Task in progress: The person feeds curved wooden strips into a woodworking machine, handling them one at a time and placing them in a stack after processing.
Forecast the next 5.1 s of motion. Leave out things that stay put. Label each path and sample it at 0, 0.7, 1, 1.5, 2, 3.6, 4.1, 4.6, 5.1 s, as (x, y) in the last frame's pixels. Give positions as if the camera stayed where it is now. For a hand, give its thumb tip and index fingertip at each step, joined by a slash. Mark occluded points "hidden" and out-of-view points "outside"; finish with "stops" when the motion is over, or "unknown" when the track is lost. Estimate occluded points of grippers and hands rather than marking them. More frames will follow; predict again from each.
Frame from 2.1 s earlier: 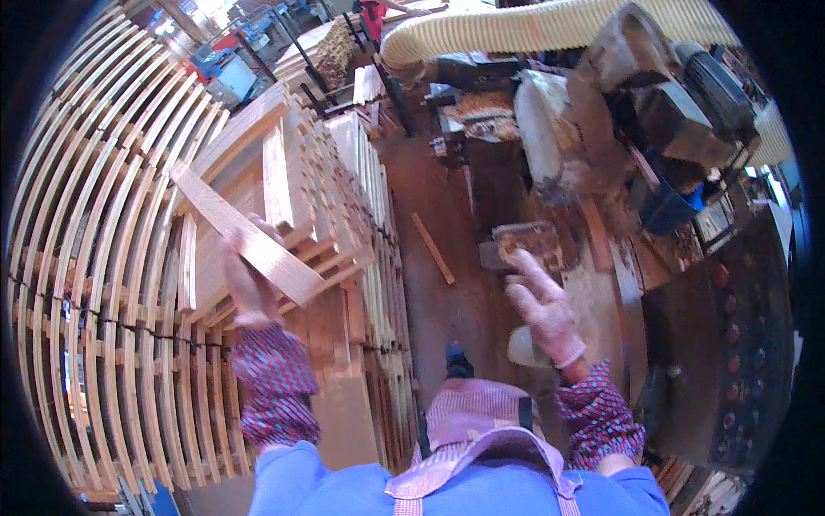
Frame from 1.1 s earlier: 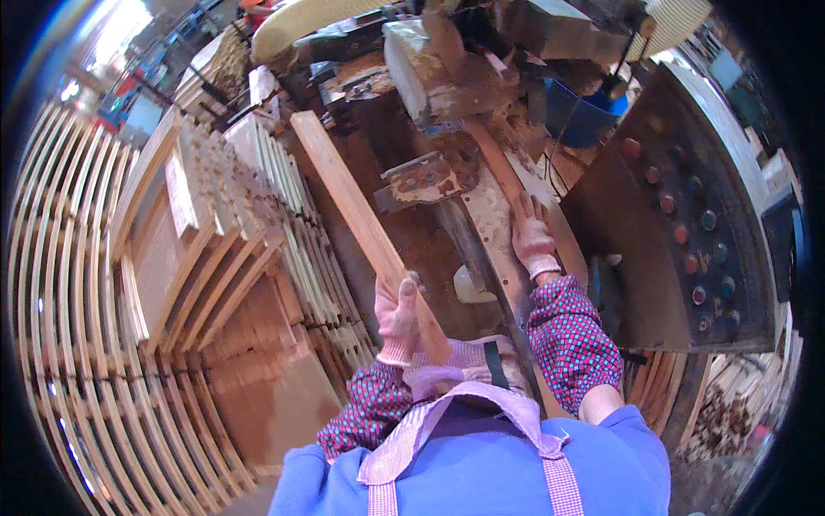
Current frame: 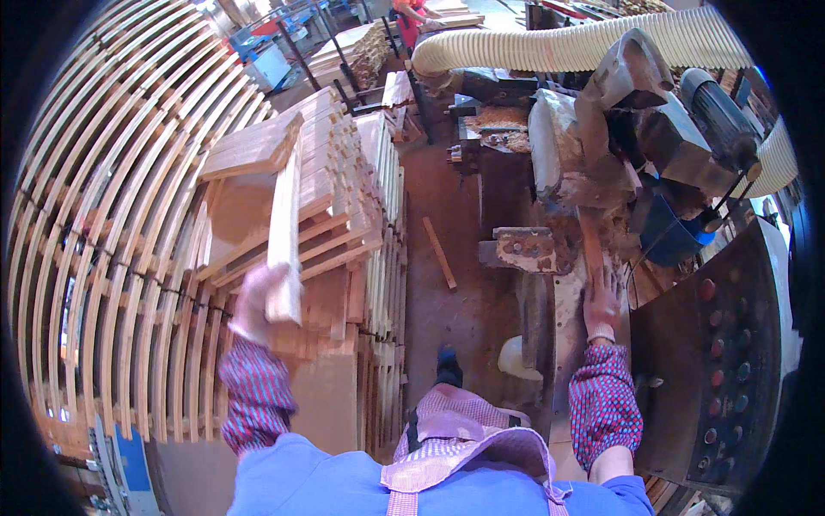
curved wooden strip: (286, 232) (546, 345) (593, 335) (583, 262) hidden hidden hidden hidden hidden
curved wooden strip: (278, 232) (478, 271) (458, 255) (456, 221) (592, 371) hidden hidden hidden hidden
curved wooden strip: hidden hidden hidden hidden (218, 205) (608, 330) (595, 285) (588, 256) hidden
curved wooden strip: hidden hidden hidden hidden hidden (522, 310) (523, 303) (539, 307) (597, 295)
left hand: (285, 268)/(295, 264) (491, 399)/(485, 352) (474, 370)/(470, 331) (506, 357)/(491, 315) (217, 229)/(212, 229) (502, 355)/(502, 349) (499, 360)/(501, 355) (499, 349)/(493, 313) (240, 213)/(242, 214)
right hand: (586, 286)/(597, 267) (537, 436)/(561, 403) (579, 400)/(591, 380) (502, 369)/(517, 322) (574, 433)/(597, 416) (571, 408)/(588, 387) (584, 350)/(594, 329) (535, 411)/(554, 380) (590, 364)/(601, 345)

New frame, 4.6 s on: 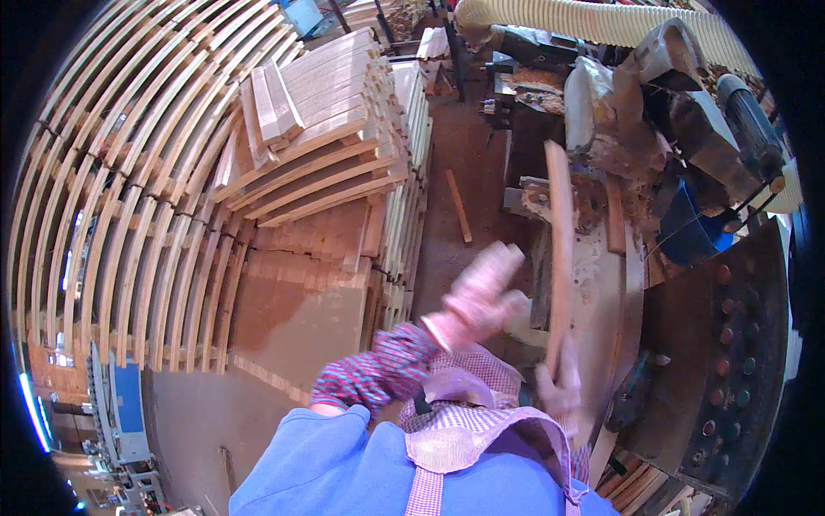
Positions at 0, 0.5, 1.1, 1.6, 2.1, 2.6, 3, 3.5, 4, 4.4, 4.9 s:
curved wooden strip: (562, 255) (615, 264) (598, 200) hidden hidden hidden hidden hidden hidden hidden hidden
curved wooden strip: (254, 126) (253, 131) (301, 181) (597, 343) (612, 226) hidden hidden hidden hidden hidden hidden
curved wooden strip: hidden hidden (281, 185) (460, 214) (466, 188) (604, 320) (618, 228) (625, 201) hidden hidden hidden
curved wooden strip: hidden hidden hidden hidden hidden (264, 106) (260, 106) (437, 174) (602, 310) (618, 236) hidden
curved wooden strip: hidden hidden hidden hidden hidden hidden (256, 116) (414, 176) (512, 214) (518, 193) (597, 340)
curved wooden strip: hidden hidden hidden hidden hidden hidden hidden hidden (296, 98) (296, 98) (280, 92)
left hand: (517, 294)/(515, 255) (262, 141)/(264, 142) (355, 227)/(357, 209) (465, 262)/(467, 260) (487, 262)/(482, 238) (273, 116)/(275, 125) (255, 112)/(265, 116) (421, 257)/(443, 242) (502, 275)/(504, 255) (515, 270)/(509, 241) (321, 88)/(267, 96)
right hand: (544, 368)/(565, 340) (599, 335)/(612, 317) (442, 315)/(454, 252) (562, 427)/(583, 410) (516, 302)/(530, 258) (568, 402)/(591, 389) (616, 274)/(625, 256) (437, 323)/(473, 261) (562, 401)/(588, 389) (567, 283)/(587, 255) (551, 430)/(576, 413)

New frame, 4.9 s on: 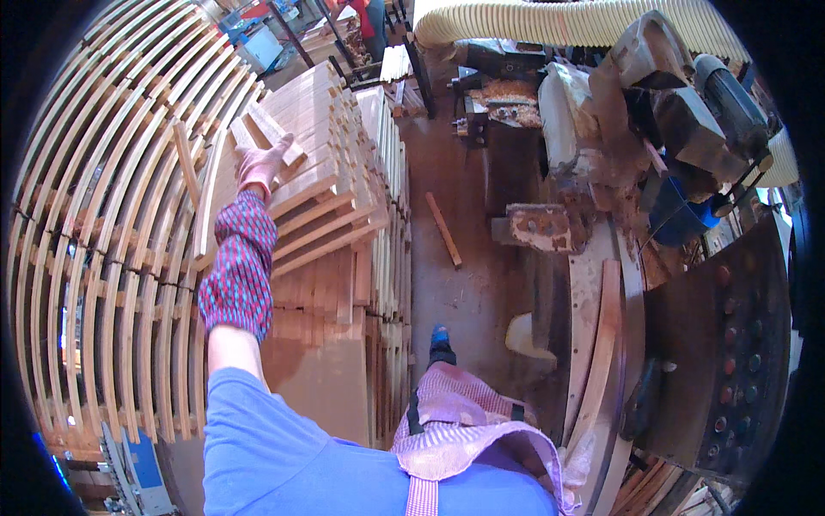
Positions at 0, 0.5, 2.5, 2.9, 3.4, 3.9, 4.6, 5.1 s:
curved wooden strip: (602, 355) (610, 242) hidden hidden hidden hidden hidden hidden
curved wooden strip: (275, 134) (272, 138) (611, 341) (634, 270) (622, 241) hidden hidden hidden
curved wooden strip: (206, 200) (206, 200) (206, 200) (206, 200) (206, 200) (229, 210) (605, 389) (610, 248)
curved wooden strip: (186, 161) (186, 161) (186, 161) (191, 159) (203, 149) (219, 231) (526, 353) (501, 307)
left hand: (290, 139)/(236, 152) (288, 145)/(283, 151) (202, 208)/(178, 206) (205, 189)/(193, 194) (197, 173)/(184, 167) (221, 203)/(237, 209) (527, 352)/(528, 332) (498, 300)/(500, 285)
right hand: (567, 447)/(589, 428) (609, 288)/(621, 269) (583, 435)/(601, 418) (630, 347)/(640, 326) (589, 275)/(603, 259) (488, 325)/(492, 306) (565, 456)/(586, 441) (585, 300)/(596, 273)

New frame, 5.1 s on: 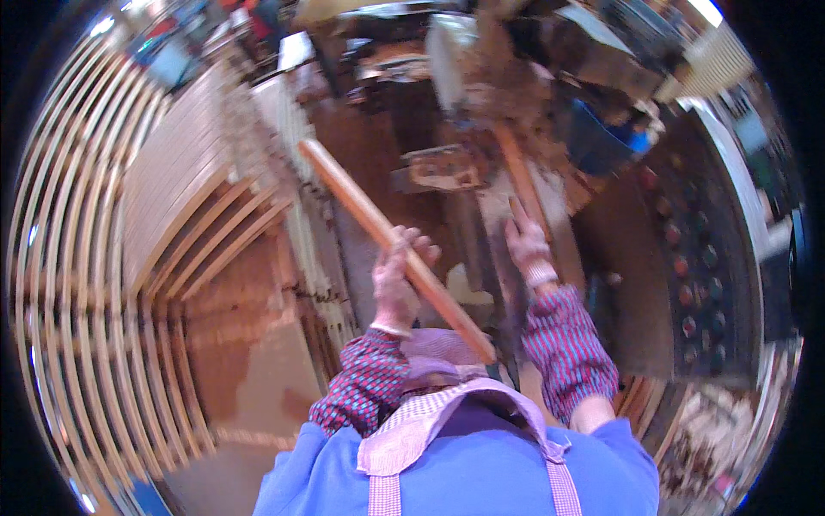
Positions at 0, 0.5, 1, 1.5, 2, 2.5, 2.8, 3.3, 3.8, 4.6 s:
curved wooden strip: (520, 178) (509, 141) hidden hidden hidden hidden hidden hidden hidden hidden
curved wooden strip: (397, 248) (529, 300) (519, 172) (511, 148) hidden hidden hidden hidden hidden hidden
curved wooden strip: hidden (182, 223) (207, 241) (450, 242) (525, 182) (516, 147) hidden hidden hidden hidden
curved wooden strip: hidden hidden (204, 231) (379, 234) (376, 231) (478, 232) (533, 250) (509, 168) hidden hidden
curved wooden strip: hidden hidden hidden hidden hidden (166, 210) (176, 210) (211, 265) (499, 271) (510, 165)
curved wooden strip: hidden hidden hidden hidden hidden hidden (172, 199) (204, 256) (388, 246) (433, 218)
left hand: (400, 245)/(402, 231) (199, 204)/(206, 219) (207, 230)/(214, 222) (407, 279)/(410, 266) (412, 273)/(413, 264) (338, 236)/(302, 222) (171, 202)/(187, 199) (240, 262)/(245, 247) (424, 265)/(423, 260) (430, 252)/(411, 228)
right hand: (503, 234)/(510, 206) (533, 374)/(546, 349) (524, 206)/(529, 181) (482, 365)/(497, 323) (534, 232)/(534, 209) (480, 329)/(499, 291) (533, 328)/(548, 302) (472, 212)/(475, 185) (513, 374)/(533, 342) (466, 339)/(485, 291)

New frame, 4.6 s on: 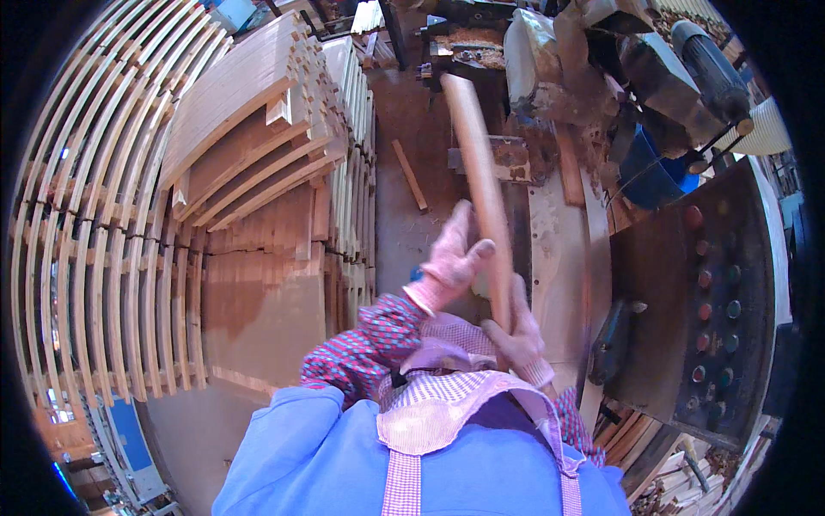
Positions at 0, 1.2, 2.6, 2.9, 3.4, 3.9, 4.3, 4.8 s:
curved wooden strip: (486, 200) (583, 157) hidden hidden hidden hidden hidden hidden
curved wooden strip: (222, 133) (440, 194) hidden hidden hidden hidden hidden hidden
curved wooden strip: hidden (422, 194) (572, 231) (574, 172) hidden hidden hidden hidden
curved wooden strip: hidden hidden (224, 124) (231, 129) (399, 179) (575, 228) (578, 187) hidden
curved wooden strip: hidden hidden (222, 115) (229, 120) (384, 187) (467, 218) (450, 190) (572, 257)
left hand: (475, 234)/(460, 206) (441, 242)/(441, 230) (248, 102)/(233, 105) (235, 104)/(247, 99) (421, 231)/(425, 218) (483, 259)/(479, 253) (487, 247)/(481, 237) (243, 103)/(229, 103)
right hand: (491, 328)/(519, 285) (469, 334)/(488, 290) (565, 314)/(570, 288) (575, 215)/(581, 192) (451, 315)/(468, 264) (559, 309)/(578, 292) (519, 279)/(539, 239) (556, 341)/(576, 322)

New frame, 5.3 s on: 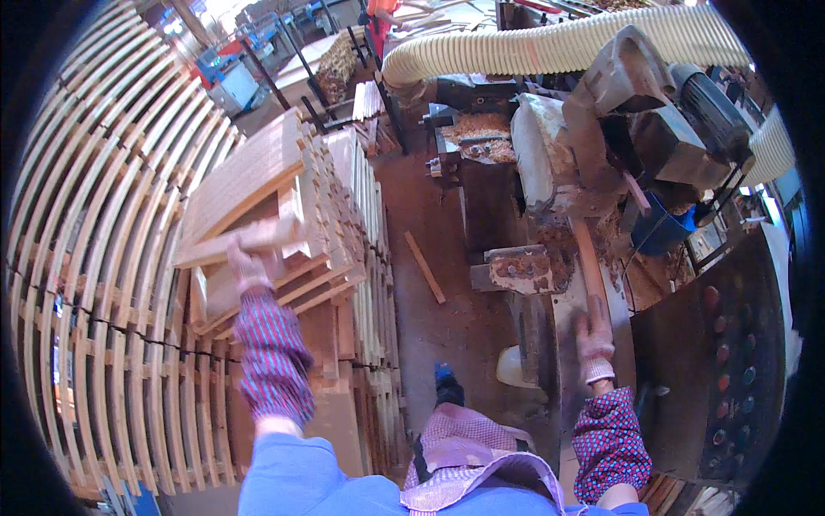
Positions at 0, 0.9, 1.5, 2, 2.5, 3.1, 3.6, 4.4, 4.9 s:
curved wooden strip: (236, 246) (602, 364) (602, 274) hidden hidden hidden hidden hidden hidden
curved wooden strip: (236, 237) (500, 359) (569, 348) (600, 295) (588, 267) hidden hidden hidden hidden
curved wooden strip: hidden hidden hidden (246, 206) (279, 300) (593, 389) (591, 286) hidden hidden
curved wooden strip: hidden hidden hidden (244, 196) (284, 296) (476, 350) (465, 327) (599, 297) (593, 265)
pair of curved wooden strips: hidden hidden hidden hidden hidden hidden (238, 219) (243, 197) (323, 308)
left hand: (236, 234)/(251, 227) (516, 380)/(509, 372) (473, 344)/(459, 307) (252, 188)/(253, 191) (275, 290)/(291, 277) (481, 375)/(481, 363) (495, 363)/(490, 355) (246, 176)/(252, 179) (322, 302)/(329, 286)
right hand: (580, 319)/(591, 303) (576, 440)/(590, 422) (553, 452)/(576, 422) (598, 355)/(602, 329) (505, 334)/(508, 307) (567, 462)/(586, 440) (552, 366)/(563, 340) (598, 364)/(611, 343) (492, 361)/(497, 320)

